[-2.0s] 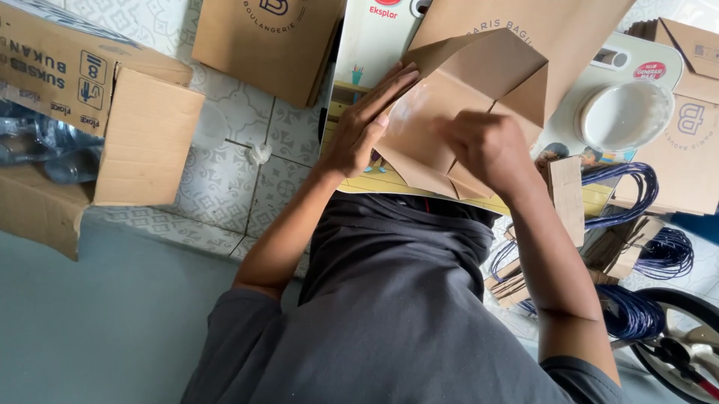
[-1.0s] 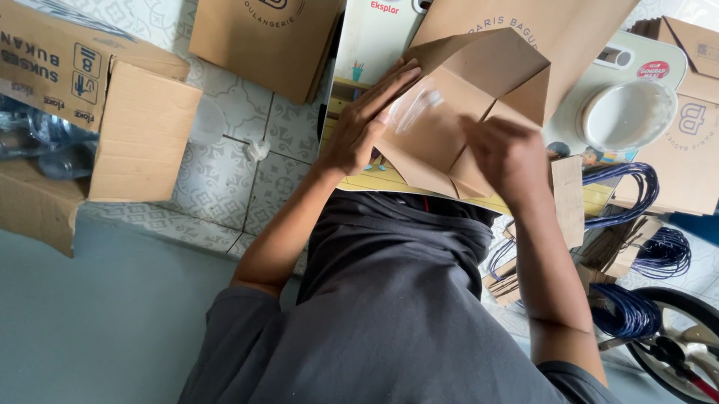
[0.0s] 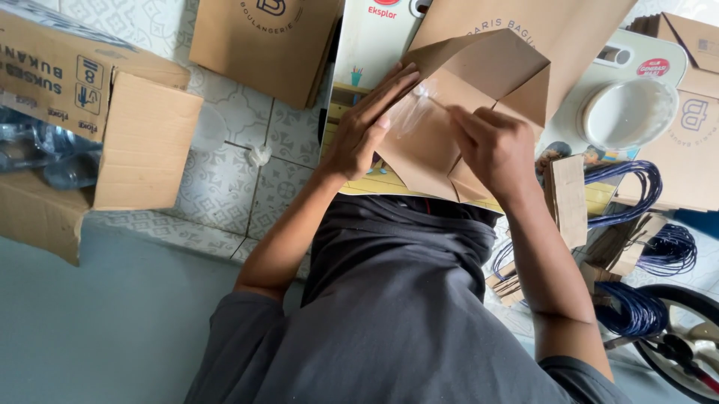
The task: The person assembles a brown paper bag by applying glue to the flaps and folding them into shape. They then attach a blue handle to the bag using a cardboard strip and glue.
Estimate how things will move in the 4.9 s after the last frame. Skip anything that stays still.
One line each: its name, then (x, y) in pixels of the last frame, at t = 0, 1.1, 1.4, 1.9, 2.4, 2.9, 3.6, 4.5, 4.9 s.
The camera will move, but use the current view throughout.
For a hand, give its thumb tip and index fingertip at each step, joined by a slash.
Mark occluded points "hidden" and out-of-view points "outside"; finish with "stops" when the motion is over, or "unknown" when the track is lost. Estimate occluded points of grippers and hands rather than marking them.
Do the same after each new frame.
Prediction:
brown paper bag with open bottom flaps: (486, 88) (491, 95) (487, 96) (486, 99) (484, 98) (486, 99) (467, 97) (462, 96) (456, 92)
glue applicator stick with blue tip: (440, 104) (473, 143) (483, 129) (467, 144) (461, 158) (459, 170) (475, 128) (483, 127) (482, 116)
left hand: (385, 115)/(413, 75) (425, 129)/(439, 91) (417, 130)/(441, 93) (416, 132)/(442, 97) (417, 129)/(443, 96) (417, 128)/(442, 95) (427, 142)/(434, 105) (431, 157)/(425, 80) (439, 165)/(419, 85)
right hand: (454, 113)/(450, 115) (488, 154)/(482, 149) (501, 139)/(497, 139) (482, 151)/(493, 169) (480, 165)/(475, 171) (474, 175)/(469, 179) (486, 147)/(478, 149) (496, 139)/(485, 143) (490, 125)/(477, 117)

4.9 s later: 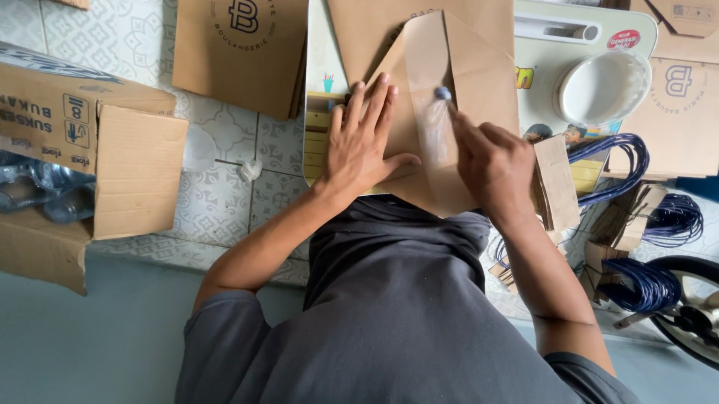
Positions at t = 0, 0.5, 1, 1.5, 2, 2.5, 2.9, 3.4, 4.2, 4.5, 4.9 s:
brown paper bag with open bottom flaps: (429, 90) (408, 87) (415, 83) (406, 92) (424, 123) (424, 124) (428, 119) (429, 115) (421, 123) stops
glue applicator stick with blue tip: (454, 110) (487, 147) (497, 152) (490, 134) (507, 122) (459, 123) (466, 112) (490, 113) (636, 110) (639, 108) (585, 103)
left hand: (423, 162)/(392, 87) (413, 159)/(388, 114) (408, 144)/(417, 78) (413, 155)/(409, 79) (414, 125)/(403, 98) (411, 87)/(405, 89) (413, 74)/(405, 80) (398, 54)/(419, 31) (395, 76)/(404, 69) (389, 76)/(405, 71) (389, 76)/(407, 68)
right hand: (463, 118)/(450, 111) (495, 158)/(490, 164) (501, 163)/(498, 165) (512, 136)/(495, 157) (515, 135)/(507, 137) (470, 134)/(462, 133) (477, 121)/(469, 117) (499, 127)/(499, 121) (646, 122)/(643, 120) (651, 123)/(648, 120) (593, 112)/(588, 116)

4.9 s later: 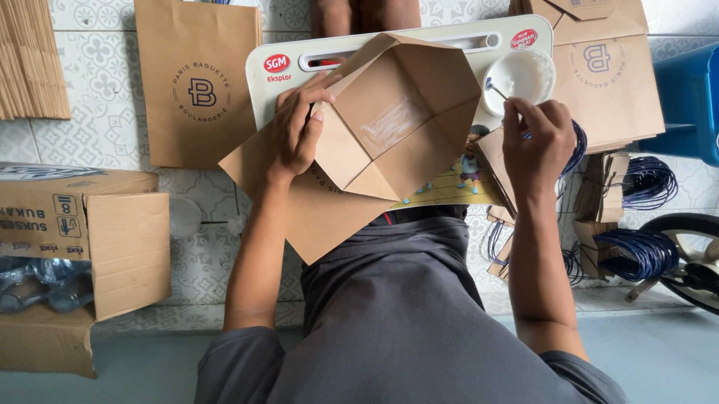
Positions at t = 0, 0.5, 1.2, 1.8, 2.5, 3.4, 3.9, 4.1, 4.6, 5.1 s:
brown paper bag with open bottom flaps: (357, 146) (352, 145) (339, 147) (344, 146) (348, 144) stops
glue applicator stick with blue tip: (503, 97) (508, 107) (376, 76) (383, 90) (398, 84) (371, 116) (389, 76) (398, 76) (415, 89) (416, 93)
left hand: (317, 114)/(333, 103) (313, 117)/(331, 100) (307, 114)/(327, 87) (313, 113)/(333, 83) stops
right hand: (512, 102)/(509, 106) (522, 118)/(514, 128) (385, 79)/(382, 77) (396, 93)/(401, 119) (406, 89)/(404, 89) (378, 123)/(379, 128) (400, 74)/(419, 107) (408, 71)/(409, 94) (419, 88)/(427, 105) (424, 94)/(429, 112)

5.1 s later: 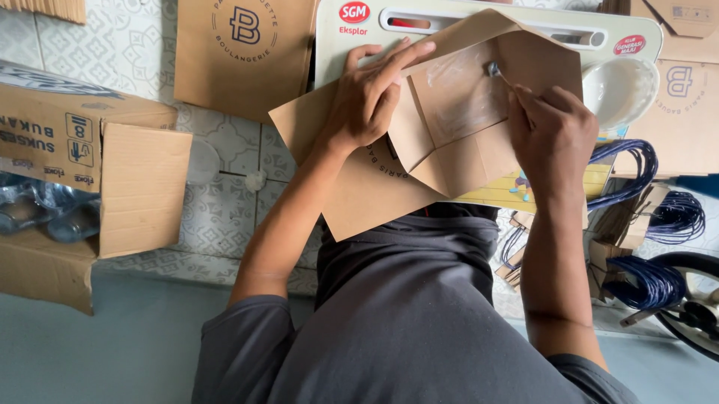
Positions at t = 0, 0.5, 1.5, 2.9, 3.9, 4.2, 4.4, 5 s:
brown paper bag with open bottom flaps: (424, 123) (424, 123) (425, 125) (421, 126) (420, 128) (422, 121) (432, 73) (453, 80)
glue applicator stick with blue tip: (508, 83) (451, 84) (449, 109) (644, 139) (549, 127) (543, 125) (494, 185) (592, 158)
left hand: (390, 83)/(427, 48) (391, 83)/(428, 53) (391, 84)/(429, 56) (419, 86)/(468, 81) (311, 116)/(269, 64) (290, 105)/(258, 34) outside (411, 32)/outside
right hand: (518, 87)/(515, 108) (455, 87)/(459, 107) (461, 118)/(456, 126) (654, 155)/(656, 150) (560, 136)/(563, 130) (555, 135)/(559, 131) (499, 194)/(503, 188) (599, 171)/(590, 168)

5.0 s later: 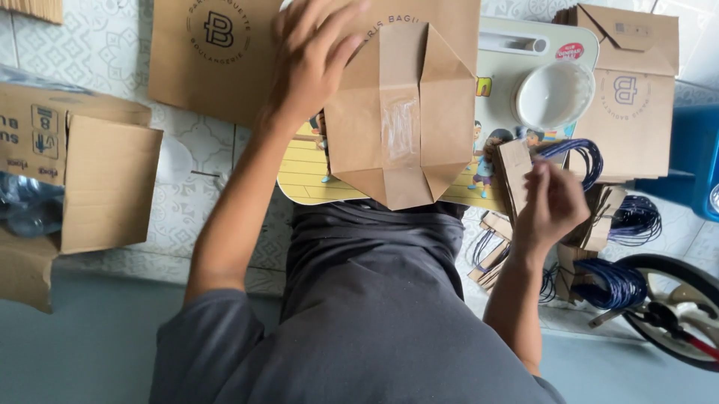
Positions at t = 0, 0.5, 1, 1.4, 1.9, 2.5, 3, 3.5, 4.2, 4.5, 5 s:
glue applicator stick with blue tip: (532, 154) (423, 131) (406, 124) (409, 151) (415, 104) (403, 129) (426, 124) (424, 161) (402, 165) (459, 149) (580, 135)
left hand: (360, 36)/(365, 4) (360, 114)/(369, 88) (361, 114)/(368, 88) (361, 115)/(367, 87) (363, 115)/(367, 87) (362, 116)/(366, 87) (363, 116)/(365, 88) (362, 116)/(365, 89) (363, 117)/(367, 87) (365, 121)/(366, 102) (377, 154)/(369, 135)
right hand: (539, 166)/(532, 164) (436, 137)/(435, 131) (418, 132)/(413, 129) (420, 153)/(418, 151) (426, 106)/(424, 104) (411, 136)/(408, 134) (439, 129)/(437, 130) (435, 164)/(432, 165) (411, 168)/(409, 167) (475, 162)/(476, 154) (589, 151)/(588, 145)

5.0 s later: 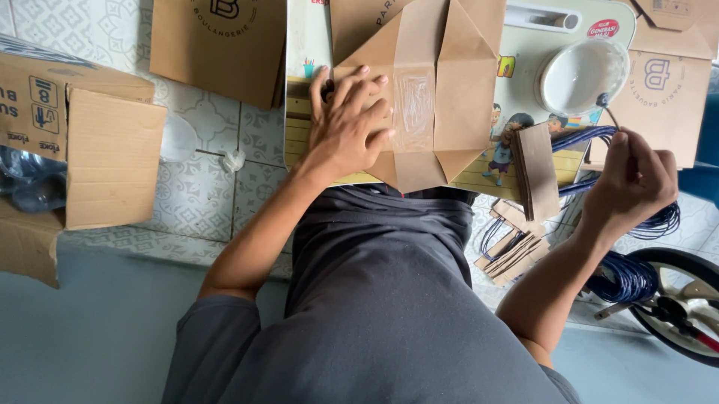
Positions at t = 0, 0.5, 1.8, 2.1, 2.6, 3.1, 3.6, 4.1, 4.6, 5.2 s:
brown paper bag with open bottom flaps: (416, 70) (417, 67) (435, 53) (433, 50) (431, 49) (428, 52) (424, 50) (432, 49) (434, 46) (440, 42)
glue applicator stick with blue tip: (613, 119) (605, 104) (422, 37) (410, 42) (404, 45) (386, 63) (389, 52) (400, 54) (425, 28) (430, 34)
left hand: (393, 135)/(386, 114) (384, 110)/(391, 106) (384, 45)/(374, 34) (393, 93)/(374, 34) (397, 98)/(372, 38) (394, 101)/(373, 39) (381, 102)/(372, 39) (398, 99)/(375, 36) stops
right hand: (623, 137)/(622, 131) (612, 119)/(615, 115) (439, 43)/(437, 40) (422, 47)/(421, 49) (422, 47)/(419, 51) (400, 60)/(403, 66) (401, 50)/(398, 57) (416, 49)/(418, 53) (444, 27)/(450, 36) (446, 32)/(451, 43)

